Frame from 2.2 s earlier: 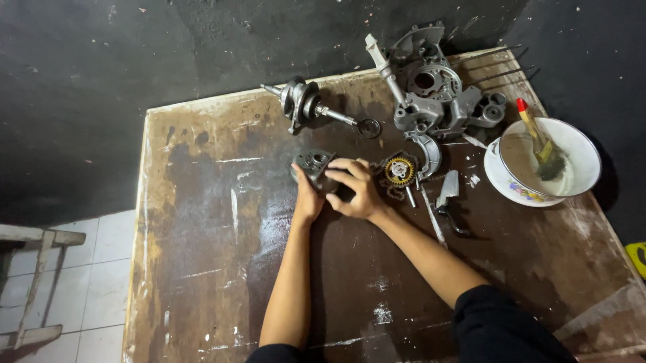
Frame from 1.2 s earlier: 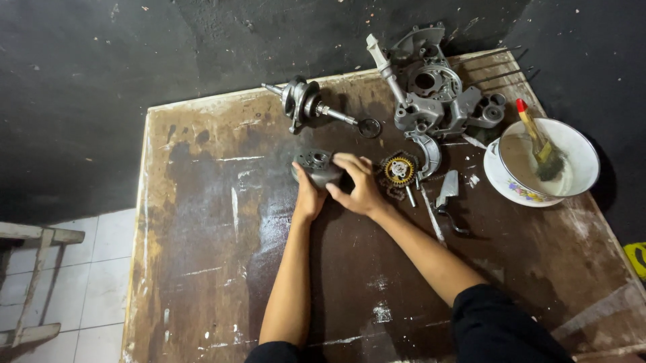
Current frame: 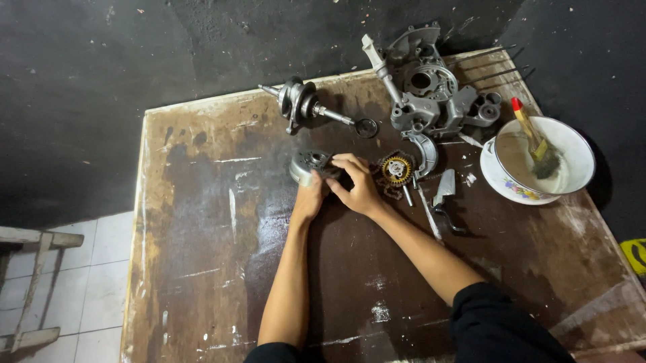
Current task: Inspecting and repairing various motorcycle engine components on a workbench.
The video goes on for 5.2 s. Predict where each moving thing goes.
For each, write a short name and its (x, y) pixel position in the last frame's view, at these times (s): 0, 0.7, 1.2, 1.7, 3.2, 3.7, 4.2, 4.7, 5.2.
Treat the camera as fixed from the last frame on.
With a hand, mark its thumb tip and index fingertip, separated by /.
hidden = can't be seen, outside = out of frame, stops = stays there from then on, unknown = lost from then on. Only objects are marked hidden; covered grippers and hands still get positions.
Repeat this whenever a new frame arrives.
left hand: (312, 169)/(327, 165) (283, 169)/(321, 163) (287, 172)/(323, 172) (280, 172)/(319, 159) (289, 169)/(323, 161) (299, 170)/(325, 166) (300, 170)/(323, 168) (306, 168)/(322, 165) (306, 167)/(322, 162)
right hand: (329, 180)/(333, 164) (327, 191)/(331, 173) (328, 189)/(331, 174) (324, 186)/(330, 166) (328, 194)/(332, 171) (329, 187)/(334, 165) (330, 202)/(328, 175) (331, 177)/(336, 160) (333, 190)/(334, 169)

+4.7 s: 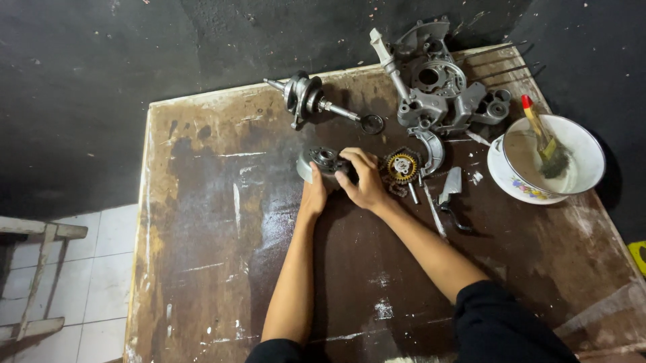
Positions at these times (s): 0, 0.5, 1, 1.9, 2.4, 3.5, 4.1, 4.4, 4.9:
left hand: (311, 164)/(327, 161) (311, 163)/(327, 157) (310, 164)/(326, 160) (316, 176)/(324, 164) (314, 171)/(324, 162) (295, 169)/(320, 155) (306, 162)/(336, 162) stops
right hand: (337, 173)/(342, 156) (338, 186)/(339, 165) (336, 183)/(338, 160) (339, 184)/(343, 168) (336, 183)/(342, 166) (338, 191)/(342, 167) (340, 191)/(342, 173) (337, 188)/(345, 164) (335, 194)/(338, 171)

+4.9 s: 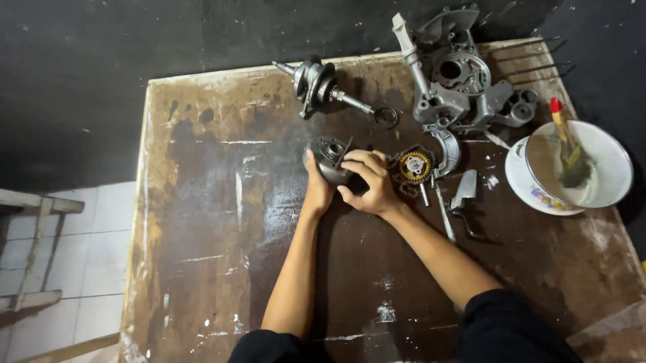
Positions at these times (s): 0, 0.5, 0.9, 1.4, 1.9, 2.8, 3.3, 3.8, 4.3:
right hand: (340, 188)/(344, 165) (342, 179)/(352, 153) (341, 186)/(346, 163) (341, 184)/(346, 162) (353, 171)/(349, 156) (349, 167)/(351, 152) (346, 192)/(342, 172) (346, 169)/(349, 152) (347, 184)/(341, 168)

